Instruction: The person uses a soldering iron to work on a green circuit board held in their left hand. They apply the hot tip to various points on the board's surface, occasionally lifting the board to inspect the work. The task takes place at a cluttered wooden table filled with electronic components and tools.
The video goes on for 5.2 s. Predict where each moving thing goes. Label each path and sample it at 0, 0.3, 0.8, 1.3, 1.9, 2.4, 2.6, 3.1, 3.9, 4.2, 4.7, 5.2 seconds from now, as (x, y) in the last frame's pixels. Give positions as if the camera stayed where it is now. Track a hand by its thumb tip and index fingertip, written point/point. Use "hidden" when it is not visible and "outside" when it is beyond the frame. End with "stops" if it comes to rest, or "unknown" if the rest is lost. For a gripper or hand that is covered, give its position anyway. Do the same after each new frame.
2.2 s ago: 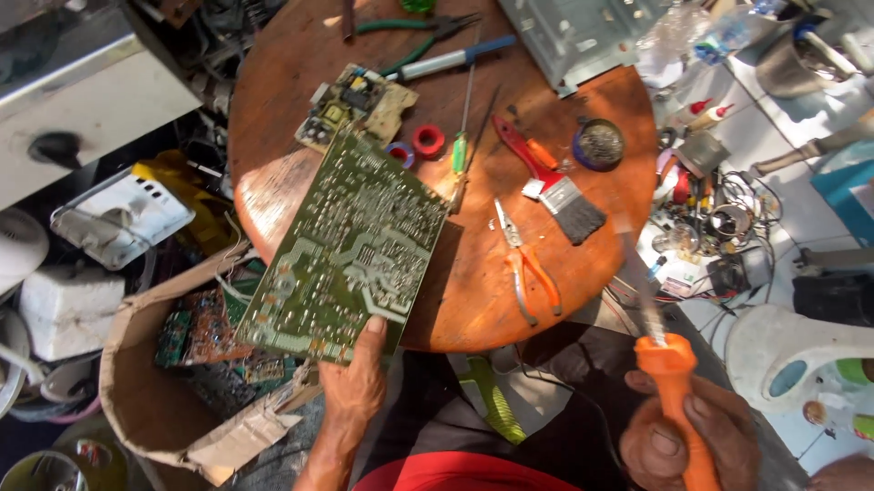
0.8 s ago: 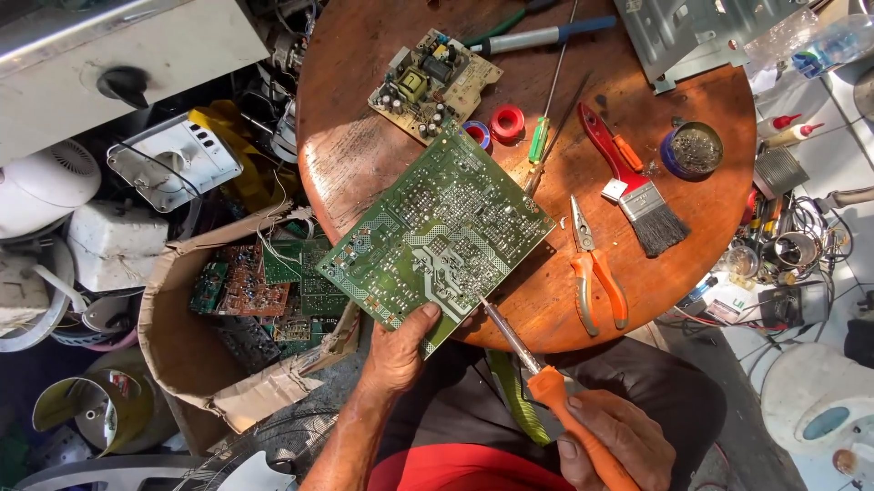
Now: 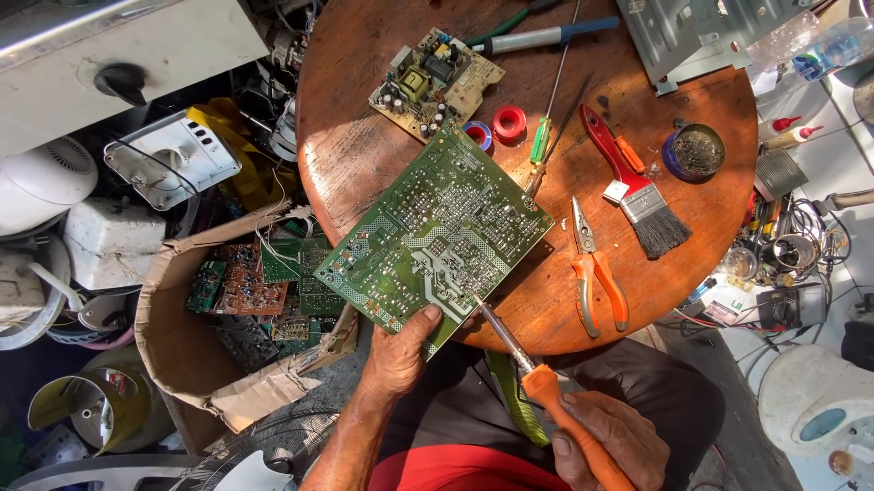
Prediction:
large green circuit board: (437, 239) (434, 239) (431, 238) (441, 241) (455, 247) (455, 247) (454, 247) (456, 249) stops
orange-handled soldering iron: (548, 391) (545, 387) (535, 390) (561, 389) (577, 385) (577, 388) (574, 388) (567, 386) (565, 391) stops
left hand: (435, 310)/(436, 291) (436, 308)/(439, 289) (437, 303)/(457, 300) (438, 310)/(439, 298) (439, 315)/(446, 303) (438, 316)/(443, 302) (438, 316)/(444, 307) (447, 307)/(450, 300) stops
right hand: (557, 431)/(570, 400) (558, 428)/(572, 395) (543, 426)/(556, 397) (575, 427)/(586, 396) (597, 417)/(597, 387) (601, 424)/(599, 388) (598, 424)/(597, 388) (586, 421)/(584, 388) (579, 422)/(584, 394) stops

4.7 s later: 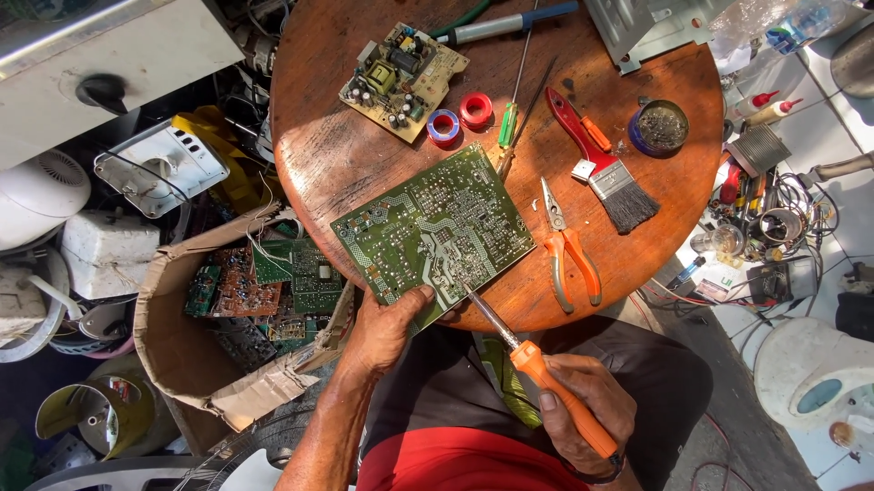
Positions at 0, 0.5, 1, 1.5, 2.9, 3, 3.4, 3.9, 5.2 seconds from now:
left hand: (429, 289)/(434, 278) (429, 290)/(430, 279) (429, 289)/(423, 271) (428, 288)/(431, 279) (426, 287)/(408, 276) (426, 287)/(416, 272) (428, 285)/(431, 275) (432, 286)/(433, 274) (429, 289)/(415, 272)
right hand: (546, 392)/(552, 366) (549, 395)/(556, 368) (549, 392)/(554, 367) (551, 390)/(559, 366) (552, 385)/(556, 359) (555, 386)/(559, 361) (556, 381)/(560, 358) (558, 377)/(566, 355) (533, 399)/(541, 370)

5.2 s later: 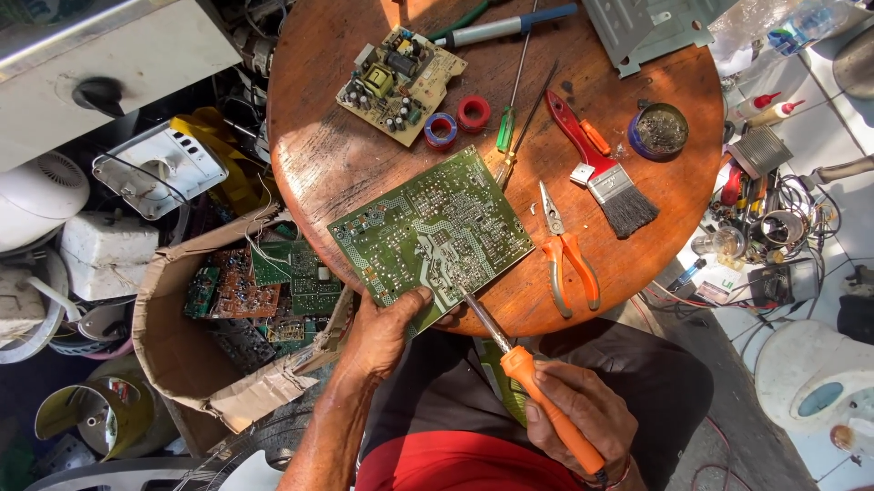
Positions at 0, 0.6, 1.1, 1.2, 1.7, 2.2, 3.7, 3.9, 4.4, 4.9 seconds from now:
orange-handled soldering iron: (523, 371) (515, 372) (516, 372) (514, 371) (512, 370) (514, 371) (524, 375) (528, 367) (545, 352) (528, 368)
left hand: (426, 293)/(413, 276) (430, 287)/(444, 286) (432, 288)/(446, 294) (428, 290)/(433, 276) (428, 287)/(436, 292) (430, 290)/(436, 286) (429, 290)/(438, 281) (426, 290)/(411, 271) (428, 292)/(410, 274) (428, 296)/(421, 278)
right hand: (530, 405)/(539, 376) (519, 408)/(531, 381) (521, 407)/(533, 382) (520, 405)/(530, 378) (518, 406)/(529, 378) (519, 408)/(531, 379) (531, 408)/(541, 380) (536, 397)/(544, 373) (561, 376)/(561, 352) (538, 398)/(546, 374)

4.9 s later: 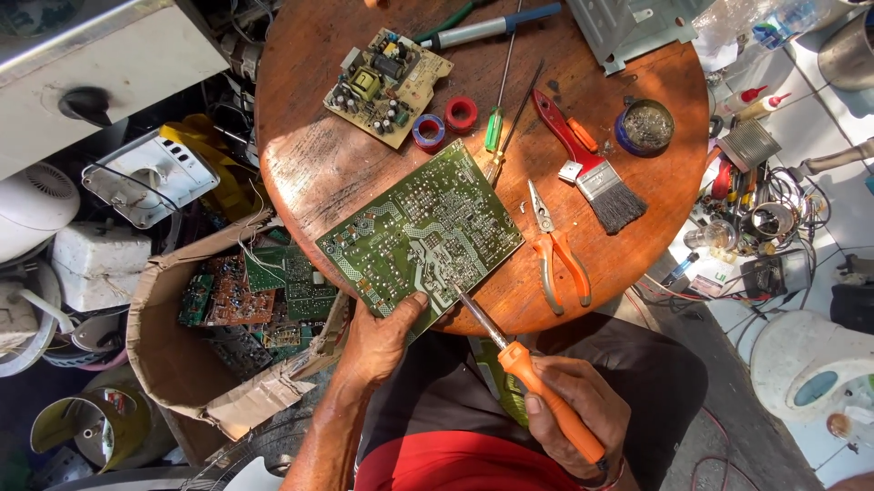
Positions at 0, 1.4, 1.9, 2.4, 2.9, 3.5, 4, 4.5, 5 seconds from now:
large green circuit board: (421, 240) (420, 263) (406, 268) (385, 289) (382, 276) (382, 273) (387, 264) (395, 272) (407, 264)
orange-handled soldering iron: (520, 366) (573, 460) (570, 453) (554, 463) (548, 450) (551, 448) (552, 438) (558, 441) (569, 448)
left hand: (420, 296)/(413, 280) (391, 397)/(421, 375) (387, 403)/(428, 391) (451, 396)/(416, 349) (413, 400)/(435, 383) (419, 383)/(433, 369) (398, 405)/(431, 368) (401, 402)/(436, 375) (418, 406)/(438, 364)
right hand: (531, 395)/(538, 370) outside/(608, 463) outside/(600, 452) outside/(589, 487) (585, 488)/(583, 452) (590, 487)/(575, 444) (591, 479)/(583, 438) (601, 486)/(589, 442) outside/(605, 447)

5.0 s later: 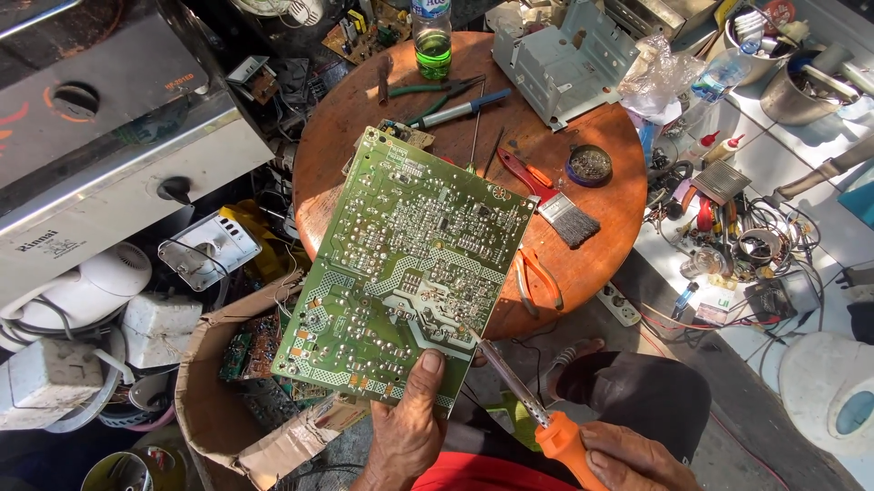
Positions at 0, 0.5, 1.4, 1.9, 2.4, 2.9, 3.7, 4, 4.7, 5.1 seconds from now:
large green circuit board: (403, 278) (405, 277) (406, 280) (408, 280) (401, 282) (401, 295) (394, 296) (402, 291) (407, 283) (403, 283)
orange-handled soldering iron: (557, 435) (561, 437) (562, 439) (562, 438) (557, 442) (550, 441) (551, 450) (564, 449) (578, 440) (567, 435)
left hand: (420, 405)/(429, 354) (438, 356)/(447, 340) (439, 357)/(464, 344) (437, 353)/(461, 344) (418, 393)/(441, 367) (475, 385)/(454, 353) (442, 375)/(454, 377) (448, 425)/(441, 380) (437, 368)/(432, 339) (444, 355)/(441, 328)
right hand: (601, 476)/(589, 432) (603, 477)/(589, 435) (602, 484)/(593, 437) (604, 479)/(594, 436) (599, 476)/(583, 433) (588, 471)/(568, 432) (587, 469)/(560, 438) (609, 465)/(569, 441) (630, 469)/(603, 429) (621, 468)/(597, 427)

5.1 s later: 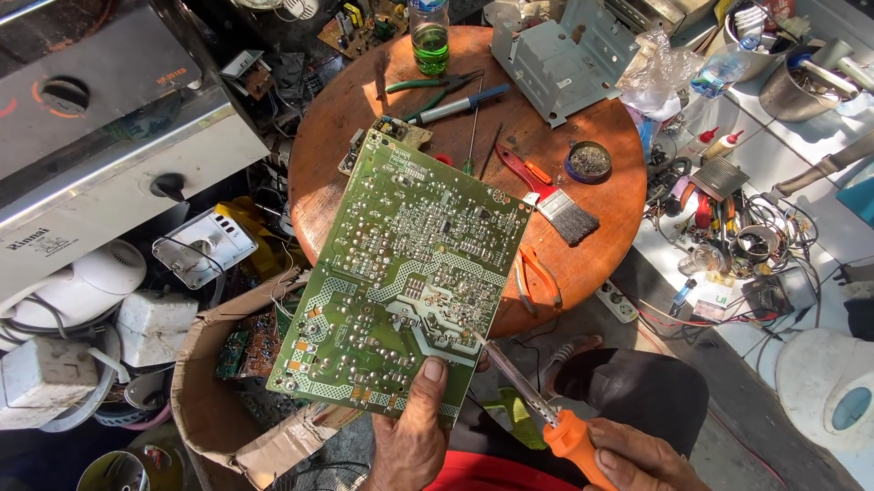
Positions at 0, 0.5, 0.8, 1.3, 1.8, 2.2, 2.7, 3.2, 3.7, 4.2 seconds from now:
large green circuit board: (400, 281) (407, 276) (411, 273) (413, 277) (409, 278) (408, 276) (388, 280) (363, 292) (361, 288) (391, 259)
orange-handled soldering iron: (565, 432) (568, 433) (570, 432) (572, 436) (569, 431) (570, 430) (586, 434) (621, 175) (625, 175) (651, 372)
left hand: (442, 354)/(439, 326) (404, 409)/(426, 357) (410, 395)/(431, 352) (431, 392)/(432, 349) (431, 413)/(421, 352) (424, 385)/(439, 351) (423, 355)/(423, 338) (394, 352)/(416, 339) (391, 342)/(415, 337) (416, 321)/(432, 307)
right hand: (619, 465)/(596, 424) (615, 464)/(593, 423) (618, 467)/(596, 424) (618, 467)/(593, 430) (620, 459)/(597, 422) (617, 457)/(593, 422) (665, 427)/(666, 408) (614, 187)/(623, 171) (621, 190)/(630, 177) (691, 391)/(670, 362)

